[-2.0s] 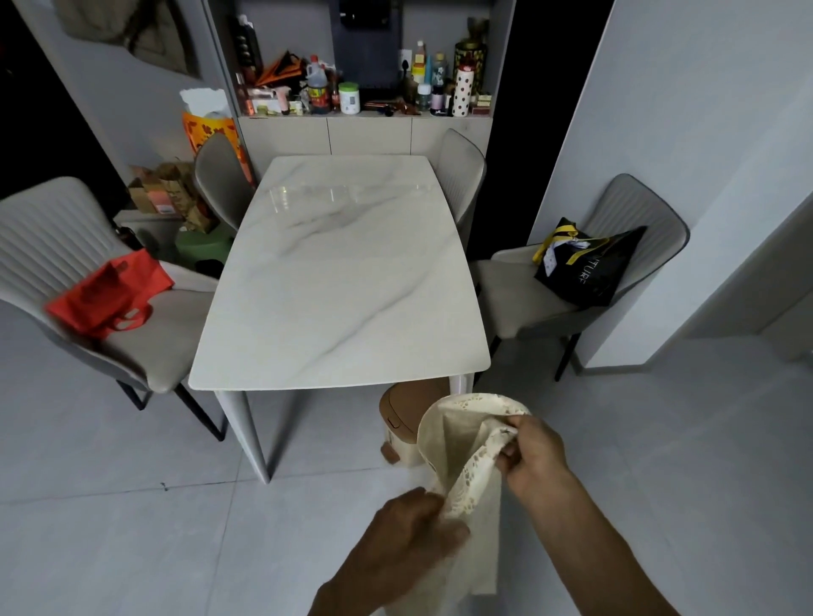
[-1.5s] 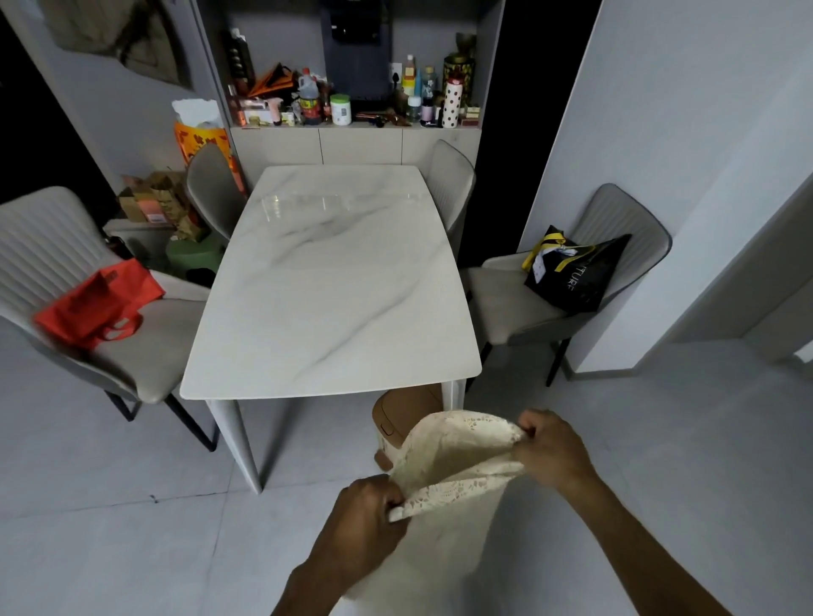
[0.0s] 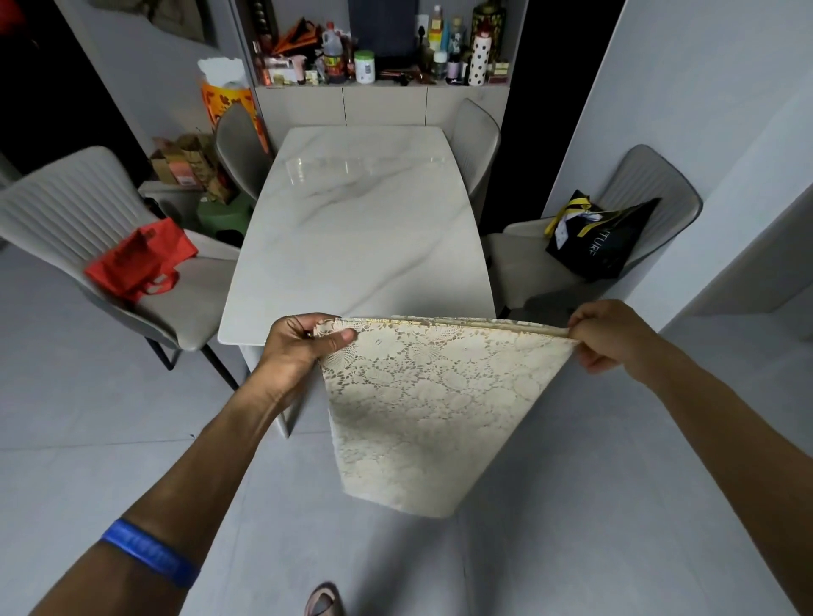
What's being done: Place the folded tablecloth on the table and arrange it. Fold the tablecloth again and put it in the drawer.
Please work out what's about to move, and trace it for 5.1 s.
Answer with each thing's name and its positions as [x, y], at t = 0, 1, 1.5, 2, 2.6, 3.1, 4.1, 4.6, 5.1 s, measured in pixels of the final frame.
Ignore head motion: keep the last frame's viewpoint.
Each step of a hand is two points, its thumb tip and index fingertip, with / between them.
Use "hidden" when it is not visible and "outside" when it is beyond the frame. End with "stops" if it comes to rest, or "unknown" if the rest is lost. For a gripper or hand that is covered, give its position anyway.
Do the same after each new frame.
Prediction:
cream lace tablecloth: [432, 406] [349, 375] [389, 349] [416, 353] [345, 341] [334, 226] [344, 151] [351, 203] [355, 220]
left hand: [356, 343]/[355, 332] [279, 296]/[284, 285] [298, 334]/[302, 312] [303, 316]/[317, 326] [264, 265]/[276, 278] [233, 120]/[244, 127] [291, 197]/[292, 195] [304, 258]/[298, 254] [296, 289]/[307, 285]
right hand: [582, 338]/[568, 339] [492, 361]/[498, 372] [488, 285]/[477, 273] [516, 277]/[499, 279] [459, 308]/[450, 308] [417, 109]/[414, 119] [413, 205]/[411, 203] [393, 262]/[408, 255] [404, 281]/[400, 281]

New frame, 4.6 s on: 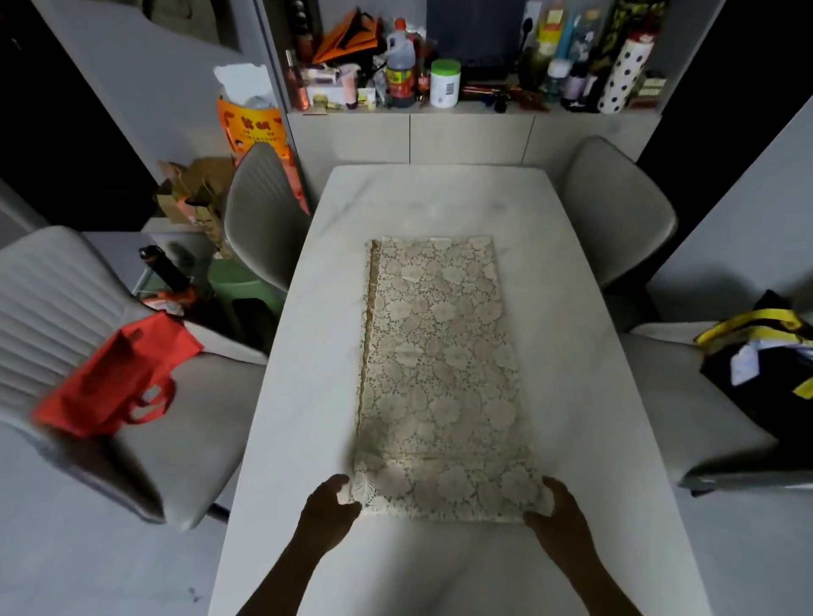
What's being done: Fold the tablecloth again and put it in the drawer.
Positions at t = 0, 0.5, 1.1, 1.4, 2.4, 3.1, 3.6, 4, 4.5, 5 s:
cream lace tablecloth: [440, 375] [443, 398] [440, 407] [438, 400] [439, 405] [435, 403] [441, 419] [446, 486] [434, 427] [430, 421]
left hand: [360, 509]/[348, 479] [345, 578]/[365, 576] [371, 439]/[362, 429] [365, 438]/[366, 436] [365, 437]/[361, 435] [358, 464]/[339, 450] [360, 539]/[357, 536] [337, 611]/[349, 609] [344, 527]/[349, 531] [355, 569]/[340, 550]
right hand: [521, 521]/[540, 486] [541, 560]/[530, 550] [463, 497]/[468, 447] [460, 499]/[467, 446] [466, 498]/[466, 451] [490, 507]/[504, 470] [545, 552]/[550, 550] [580, 615]/[567, 600] [524, 492]/[523, 486] [530, 522]/[535, 505]

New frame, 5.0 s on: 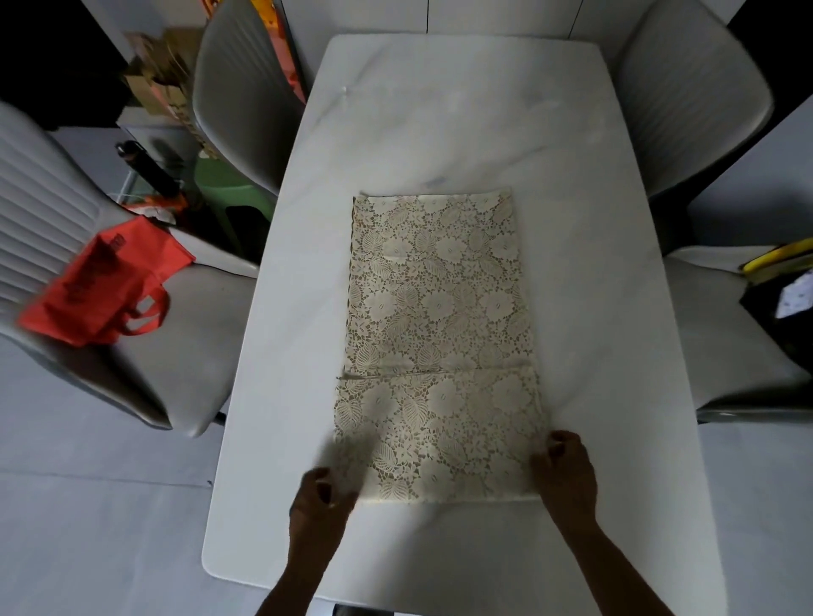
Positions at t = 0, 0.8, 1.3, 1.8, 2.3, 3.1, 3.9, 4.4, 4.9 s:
cream lace tablecloth: [438, 345] [453, 380] [448, 358] [450, 353] [452, 381] [452, 392] [460, 418] [459, 402] [453, 354]
left hand: [352, 490]/[336, 471] [333, 518]/[325, 510] [336, 348]/[335, 358] [356, 413]/[352, 412] [350, 439]/[346, 434] [347, 464]/[346, 463] [342, 506]/[339, 513] [320, 371]/[329, 373] [392, 450]/[392, 423]
right hand: [541, 456]/[549, 438] [567, 518]/[568, 507] [560, 361]/[553, 368] [530, 409]/[538, 413] [550, 446]/[554, 446] [539, 478]/[548, 467] [552, 503]/[560, 518] [604, 395]/[598, 393] [536, 383]/[544, 392]

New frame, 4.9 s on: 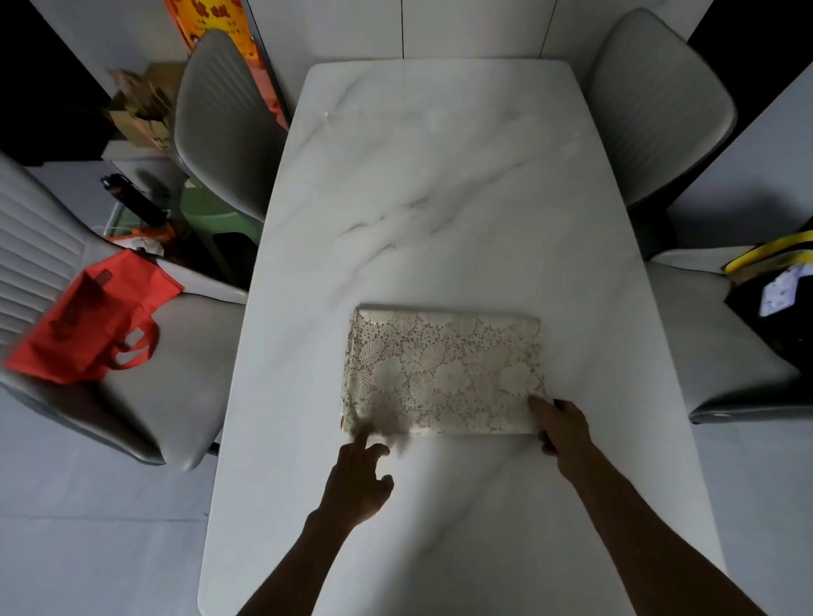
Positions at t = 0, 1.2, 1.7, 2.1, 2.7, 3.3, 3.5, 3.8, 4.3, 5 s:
cream lace tablecloth: [443, 372] [459, 403] [452, 407] [451, 407] [453, 419] [454, 403] [455, 388] [451, 390] stops
left hand: [387, 474]/[386, 446] [414, 469]/[410, 449] [429, 466]/[420, 471] [416, 484]/[411, 460] [383, 495]/[422, 461] [412, 458]/[428, 445] [415, 448]/[407, 436] [413, 418]/[390, 446] [412, 424]/[413, 394] [415, 405]/[430, 387]
right hand: [527, 396]/[537, 405] [505, 505]/[521, 456] [489, 489]/[511, 438] [492, 473]/[517, 450] [520, 511]/[502, 461] [507, 472]/[500, 451] [501, 445]/[497, 438] [501, 419]/[495, 434] [507, 409]/[521, 410] [489, 461]/[479, 418]

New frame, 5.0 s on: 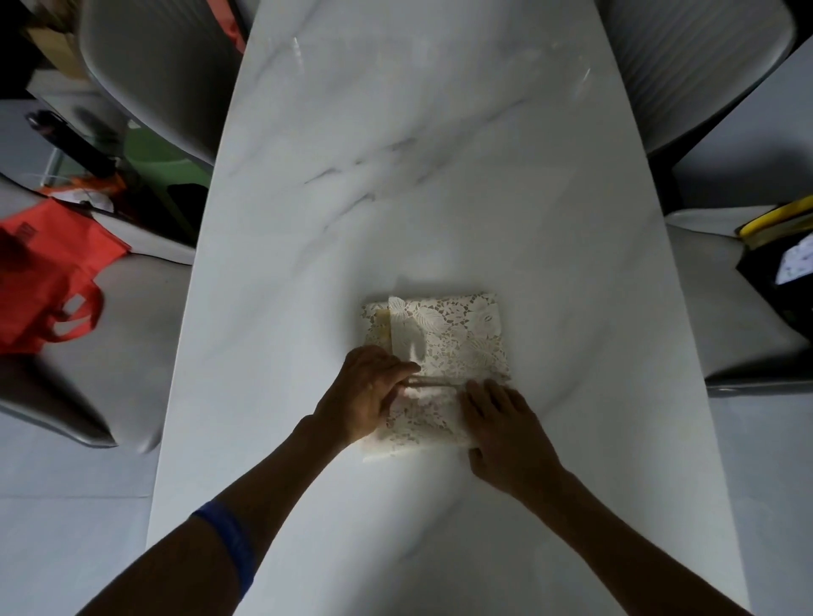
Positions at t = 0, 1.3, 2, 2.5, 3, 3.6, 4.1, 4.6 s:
cream lace tablecloth: [434, 375] [431, 387] [434, 384] [450, 388] [281, 554] hidden hidden hidden
left hand: [396, 390]/[413, 369] [403, 382]/[395, 360] [426, 389]/[418, 345] [415, 397]/[372, 383] [180, 596]/[195, 576] unknown
right hand: [481, 454]/[471, 404] [466, 378]/[464, 339] [440, 377]/[455, 340] [484, 378]/[518, 361] [349, 464]/[341, 443] unknown

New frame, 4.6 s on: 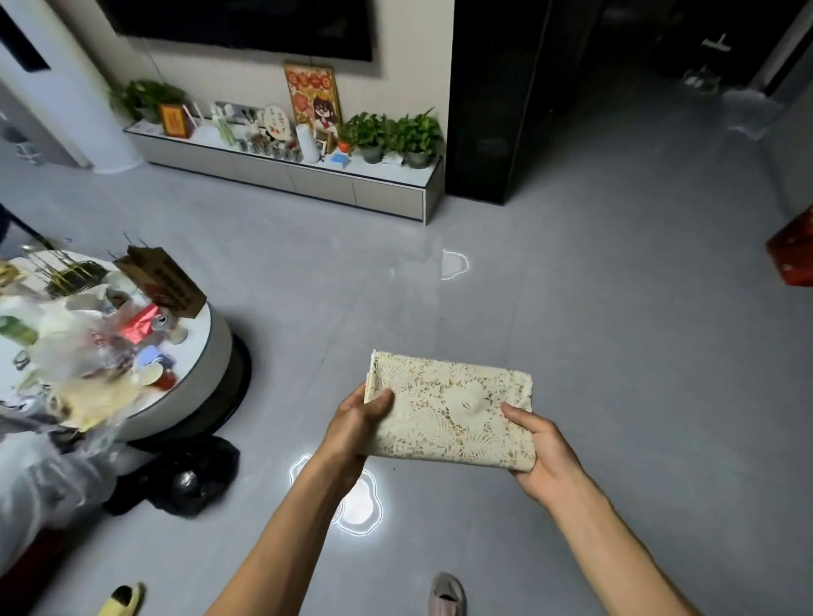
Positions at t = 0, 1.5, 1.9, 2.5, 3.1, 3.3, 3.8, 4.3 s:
cream lace tablecloth: [450, 411] [339, 139] [358, 193] [354, 202] [372, 192] [373, 200] [376, 210] [370, 200]
gray cabinet drawer: [389, 199] [389, 199] [389, 199] [389, 203] [375, 210] [370, 215] stops
left hand: [390, 397]/[400, 385] [326, 128]/[327, 126] [349, 178]/[350, 180] [343, 196]/[345, 198] [363, 184]/[364, 181] [365, 192]/[367, 191] [365, 202]/[363, 200] [359, 184]/[361, 185]
right hand: [496, 414]/[482, 406] [358, 136]/[359, 140] [373, 193]/[374, 195] [393, 212]/[394, 212] [389, 203]/[388, 205] [389, 198]/[388, 204] [388, 210]/[392, 207] [372, 214]/[374, 208]

